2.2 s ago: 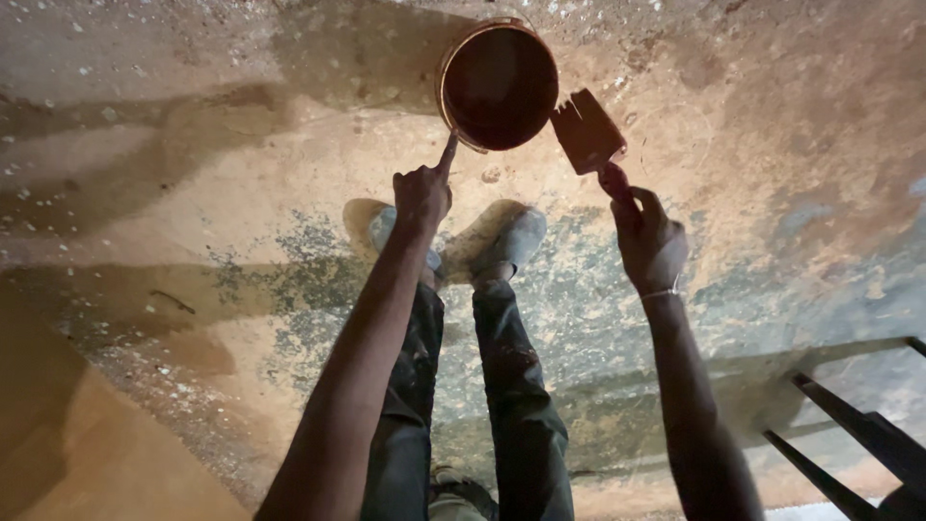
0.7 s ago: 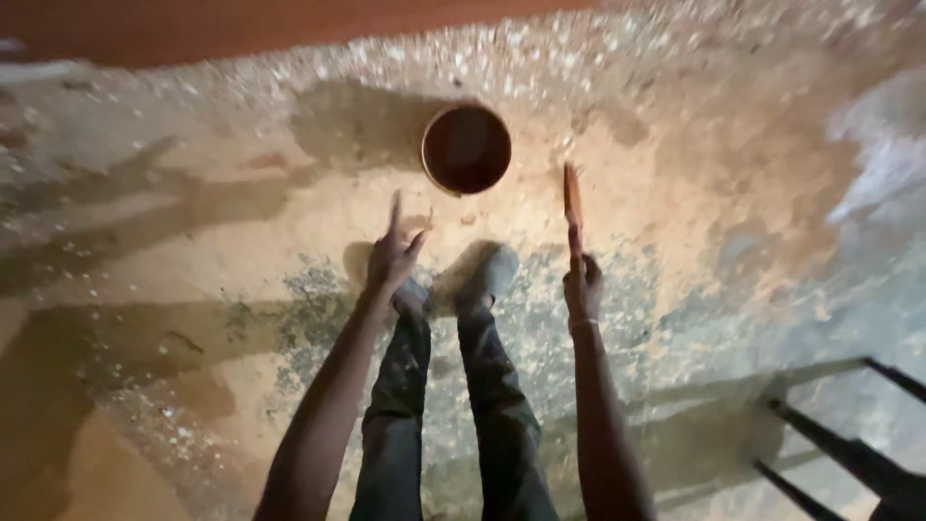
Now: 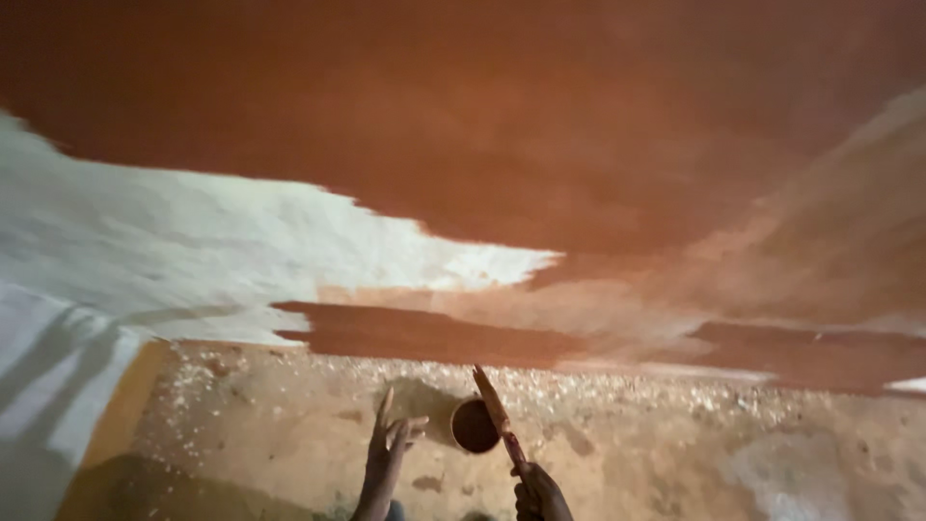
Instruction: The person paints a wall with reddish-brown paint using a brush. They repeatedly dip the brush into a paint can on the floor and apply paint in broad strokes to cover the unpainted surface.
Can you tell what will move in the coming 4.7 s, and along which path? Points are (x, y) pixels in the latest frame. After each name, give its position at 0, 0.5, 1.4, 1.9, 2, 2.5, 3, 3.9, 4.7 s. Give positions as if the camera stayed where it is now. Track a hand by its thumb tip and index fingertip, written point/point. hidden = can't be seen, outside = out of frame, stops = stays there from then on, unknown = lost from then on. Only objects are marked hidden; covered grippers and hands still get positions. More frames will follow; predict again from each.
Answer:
paint-covered flat paintbrush: (505, 427) (469, 330) (399, 257) (206, 175) (158, 158) (62, 115) (7, 91) (49, 27) outside
left hand: (404, 424)/(387, 395) (333, 331)/(346, 314) (209, 207)/(197, 158) outside outside outside outside outside outside
right hand: (527, 459)/(512, 466) (486, 379)/(471, 379) (404, 316)/(392, 296) (187, 231)/(187, 204) (133, 217)/(142, 193) (46, 171)/(54, 158) (4, 135)/(15, 150) (32, 63)/(45, 81) outside

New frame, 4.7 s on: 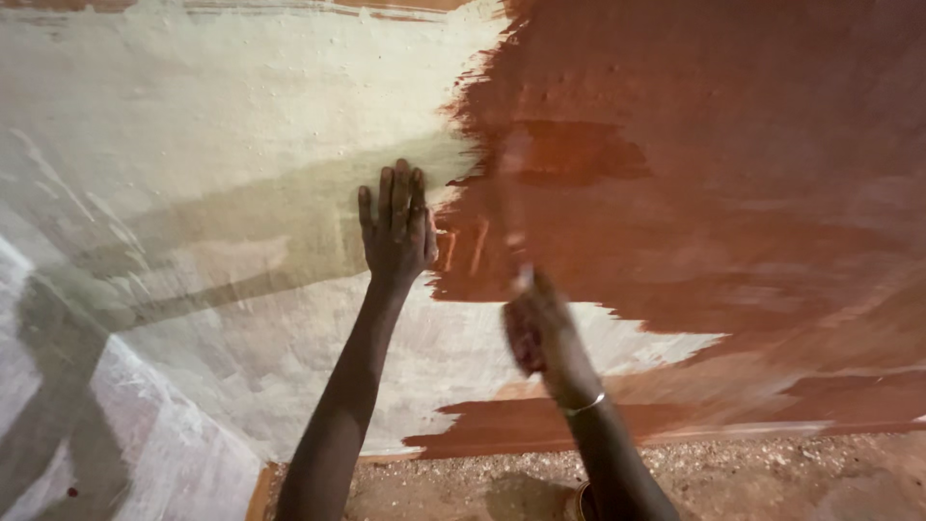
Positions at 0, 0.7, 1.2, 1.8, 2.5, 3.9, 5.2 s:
paint-covered flat paintbrush: (519, 260) (478, 287) (509, 273) (547, 259) (507, 241) (658, 211) (695, 288)
left hand: (428, 206)/(416, 171) (419, 205)/(402, 172) (418, 205)/(402, 171) (419, 205)/(402, 172) (427, 203)/(409, 167) (432, 208)/(418, 173) (427, 200)/(395, 167)
right hand: (526, 283)/(521, 326) (504, 318)/(486, 332) (526, 304)/(514, 333) (560, 294)/(543, 314) (543, 271)/(520, 286) (648, 238)/(624, 235) (690, 301)/(657, 295)

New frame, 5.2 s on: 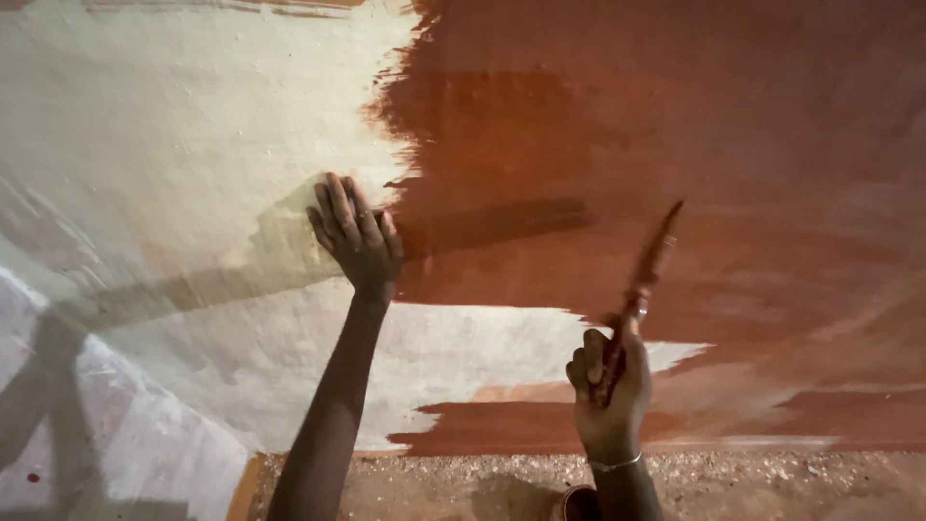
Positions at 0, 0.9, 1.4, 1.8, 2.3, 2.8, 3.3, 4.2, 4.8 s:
paint-covered flat paintbrush: (638, 298) (522, 284) (726, 273) (637, 243) (455, 234) (532, 194) (647, 212) (497, 293) (527, 296)
left hand: (382, 209)/(348, 177) (383, 214)/(350, 184) (390, 213)/(350, 183) (393, 220)/(354, 186) (385, 217)/(348, 185) (389, 224)/(353, 190) (387, 223)/(351, 191) (385, 223)/(354, 191) (377, 231)/(349, 197)
right hand: (632, 311)/(602, 305) (535, 324)/(515, 329) (714, 306)/(683, 298) (638, 294)/(613, 279) (497, 269)/(474, 289) (526, 231)/(511, 263) (637, 243)/(597, 250) (501, 330)/(496, 356) (522, 330)/(514, 353)

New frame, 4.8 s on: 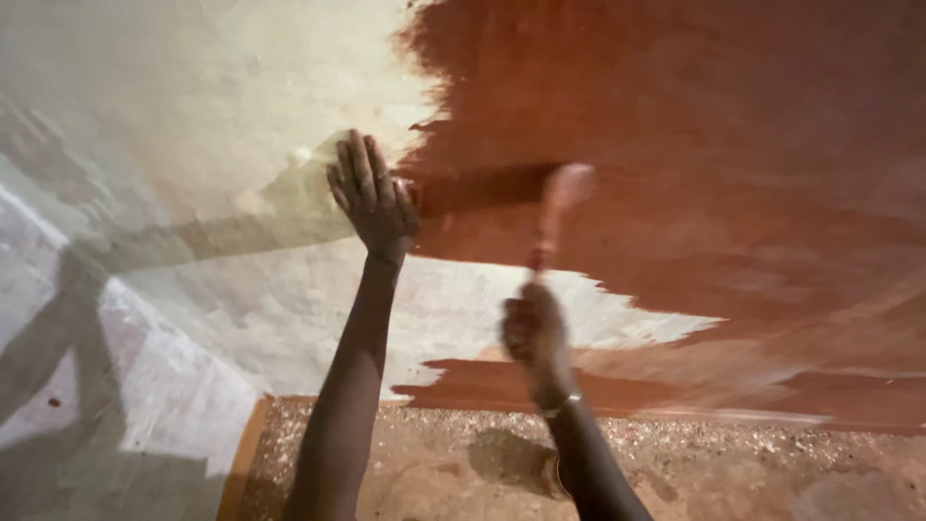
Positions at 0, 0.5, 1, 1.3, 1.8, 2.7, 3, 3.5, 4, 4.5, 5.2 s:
paint-covered flat paintbrush: (544, 253) (625, 266) (604, 242) (581, 249) (765, 284) (693, 263) (910, 306) (794, 323) (626, 380) outside outside
left hand: (395, 177)/(369, 139) (399, 177)/(375, 138) (394, 197)/(376, 160) (415, 209)/(376, 161) (434, 217)/(382, 166) (619, 311)/(612, 325) (606, 336)/(608, 345) (619, 353)/(616, 350) (637, 389)/(637, 393) (616, 422)/(620, 429) outside
right hand: (536, 287)/(527, 309) (603, 283)/(591, 315) (605, 275)/(598, 305) (580, 282)/(572, 299) (738, 292)/(717, 311) (721, 299)/(716, 319) (886, 312)/(864, 334) (803, 351)/(783, 340) (658, 410)/(657, 428) outside outside

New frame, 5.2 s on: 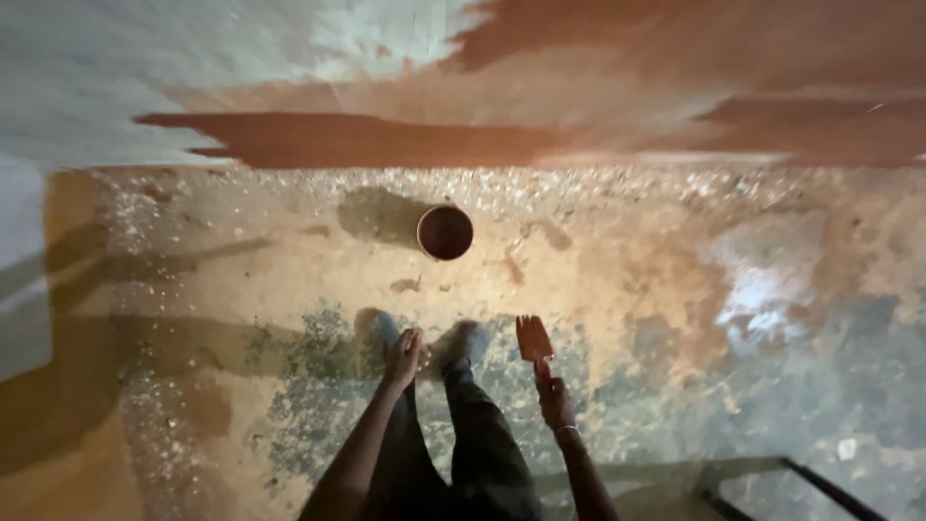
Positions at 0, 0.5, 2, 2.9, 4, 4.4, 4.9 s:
paint-covered flat paintbrush: (538, 357) (484, 253) (493, 232) (521, 204) (533, 227) (512, 191) (586, 198)
left hand: (424, 330)/(426, 330) (436, 282)/(431, 264) (436, 248)/(440, 218) (422, 219)/(422, 220) (432, 212)/(428, 195) (442, 210)/(441, 196) (434, 202)/(436, 188)
right hand: (533, 362)/(538, 377) (494, 269)/(501, 267) (506, 250)/(500, 257) (523, 236)/(513, 236) (530, 258)/(522, 259) (512, 217)/(510, 213) (572, 217)/(566, 220)

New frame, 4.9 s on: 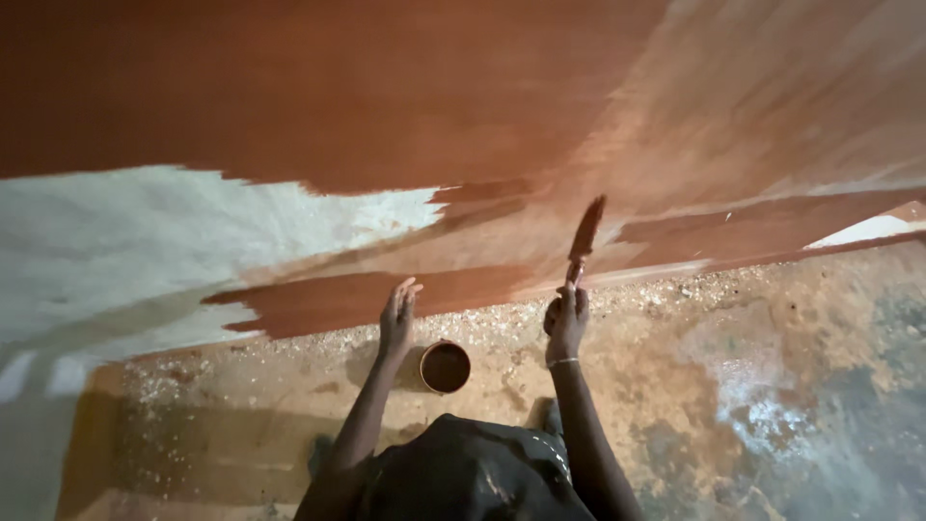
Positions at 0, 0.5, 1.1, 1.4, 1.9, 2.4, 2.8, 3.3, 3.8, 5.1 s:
paint-covered flat paintbrush: (577, 260) (519, 257) (483, 254) (597, 251) (477, 254) (410, 254) (533, 240) (555, 233) (464, 243) (451, 253)
right hand: (568, 283)/(562, 289) (525, 277)/(519, 280) (504, 283)/(503, 282) (588, 276)/(581, 283) (490, 287)/(488, 285) (441, 277)/(441, 275) (528, 264)/(526, 269) (545, 259)/(541, 266) (480, 269)/(482, 271) (468, 278)/(470, 280)

